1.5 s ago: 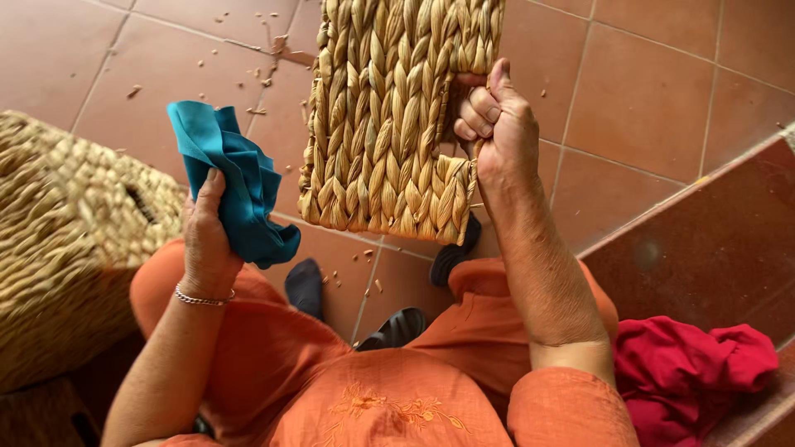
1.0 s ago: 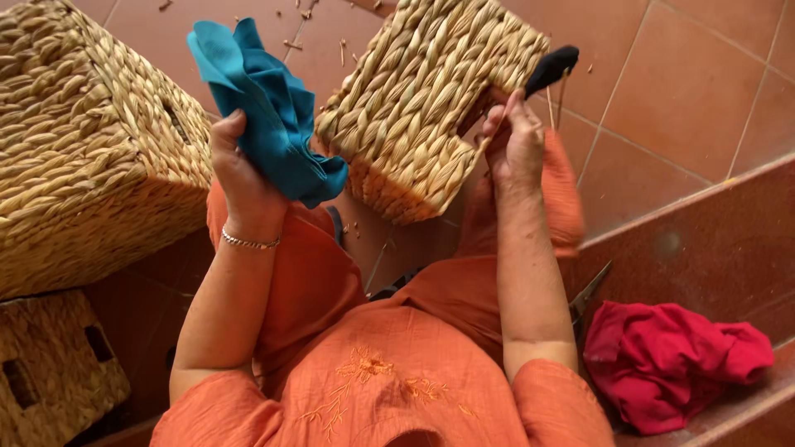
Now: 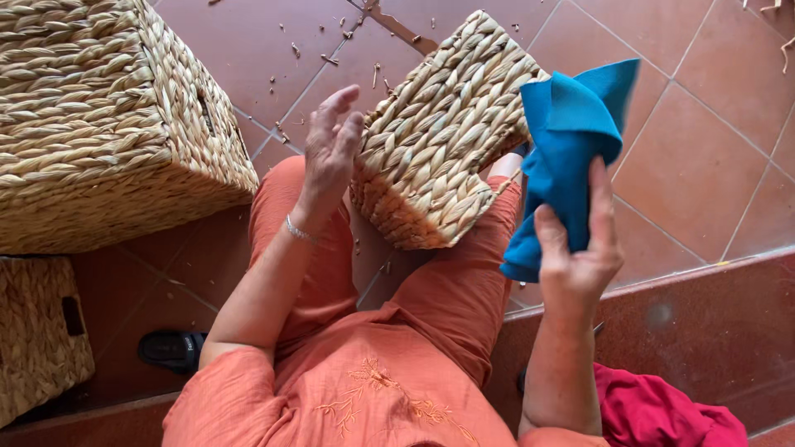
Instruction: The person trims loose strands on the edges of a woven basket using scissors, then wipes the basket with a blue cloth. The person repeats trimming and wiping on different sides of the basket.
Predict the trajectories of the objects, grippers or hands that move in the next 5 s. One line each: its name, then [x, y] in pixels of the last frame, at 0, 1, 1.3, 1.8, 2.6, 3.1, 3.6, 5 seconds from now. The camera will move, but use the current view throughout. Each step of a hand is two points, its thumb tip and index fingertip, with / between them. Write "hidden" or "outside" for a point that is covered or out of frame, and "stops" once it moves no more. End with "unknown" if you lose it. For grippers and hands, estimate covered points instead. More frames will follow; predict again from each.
small rectangular woven basket: [441, 130] [488, 148] [468, 175] [479, 148] [467, 142] [444, 159] [437, 159] [311, 236]
blue cloth: [569, 161] [420, 196] [527, 54] [413, 177] [423, 189] [508, 100] [513, 117] [457, 187]
left hand: [366, 127]/[364, 100] [378, 170]/[385, 142] [389, 191]/[394, 157] [374, 178]/[384, 154] [366, 174]/[372, 144] [358, 171]/[366, 143] [353, 176]/[361, 146] [214, 221]/[225, 217]
right hand: [524, 206]/[570, 160] [414, 238]/[412, 206] [502, 75]/[512, 41] [423, 215]/[409, 181] [432, 226]/[426, 190] [490, 151]/[505, 120] [513, 150]/[529, 126] [464, 212]/[463, 186]

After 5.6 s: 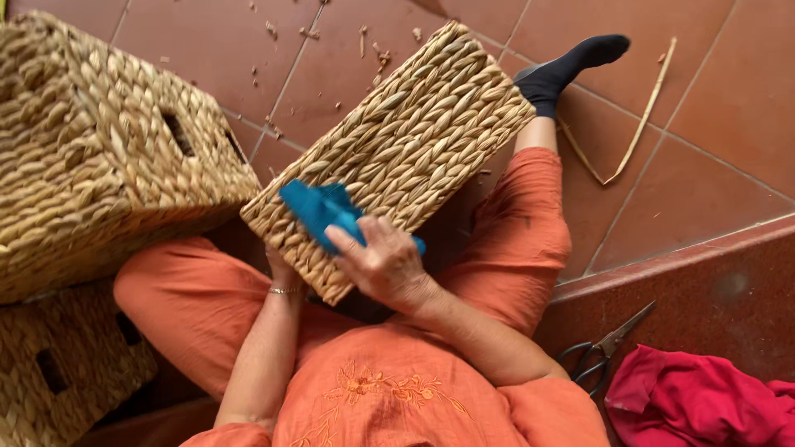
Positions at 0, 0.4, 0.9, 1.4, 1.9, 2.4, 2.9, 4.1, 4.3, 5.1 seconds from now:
small rectangular woven basket: [391, 161] [395, 163] [408, 149] [415, 159] [410, 169] [415, 149] [404, 167] [409, 160] [405, 163] [401, 172]
blue cloth: [333, 217] [501, 68] [314, 214] [446, 76] [443, 91] [298, 226] [496, 48] [342, 236] [411, 178] [377, 291]
left hand: [268, 219]/[286, 198] [276, 212]/[264, 195] [275, 209]/[273, 192] [281, 206]/[286, 193] [277, 212]/[284, 202] [271, 214]/[278, 202] [274, 210]/[287, 200] [263, 208]/[276, 201] [261, 212]/[274, 204] [258, 210]/[267, 202]
right hand: [340, 257]/[332, 227] [495, 100]/[507, 68] [345, 236]/[322, 220] [437, 119]/[446, 87] [451, 118]/[453, 90] [328, 243]/[309, 222] [483, 48]/[496, 17] [358, 258]/[354, 236] [418, 210]/[426, 187] [404, 254]/[397, 239]

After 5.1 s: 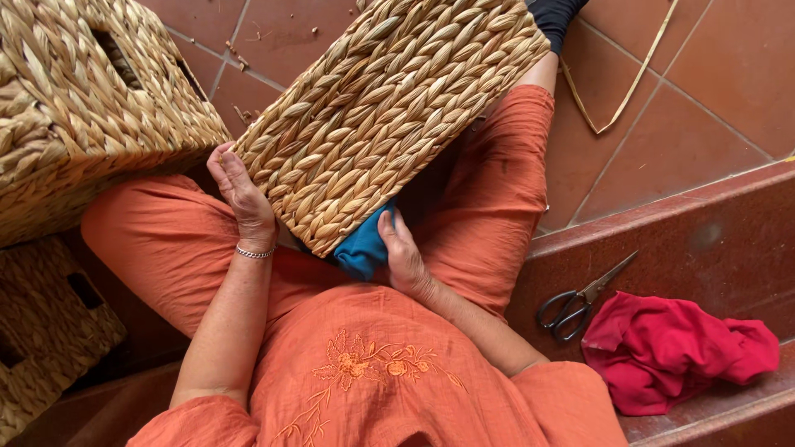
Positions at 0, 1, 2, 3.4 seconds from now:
small rectangular woven basket: [388, 114] [397, 102] [412, 88] [404, 106]
blue cloth: [365, 245] [386, 212] [464, 183] outside
left hand: [226, 156]/[236, 146] [238, 146]/[245, 136] [260, 136]/[268, 130] [263, 143]/[281, 138]
right hand: [394, 206]/[384, 190] [395, 194]/[411, 169] [447, 236]/[464, 191] [485, 2]/outside

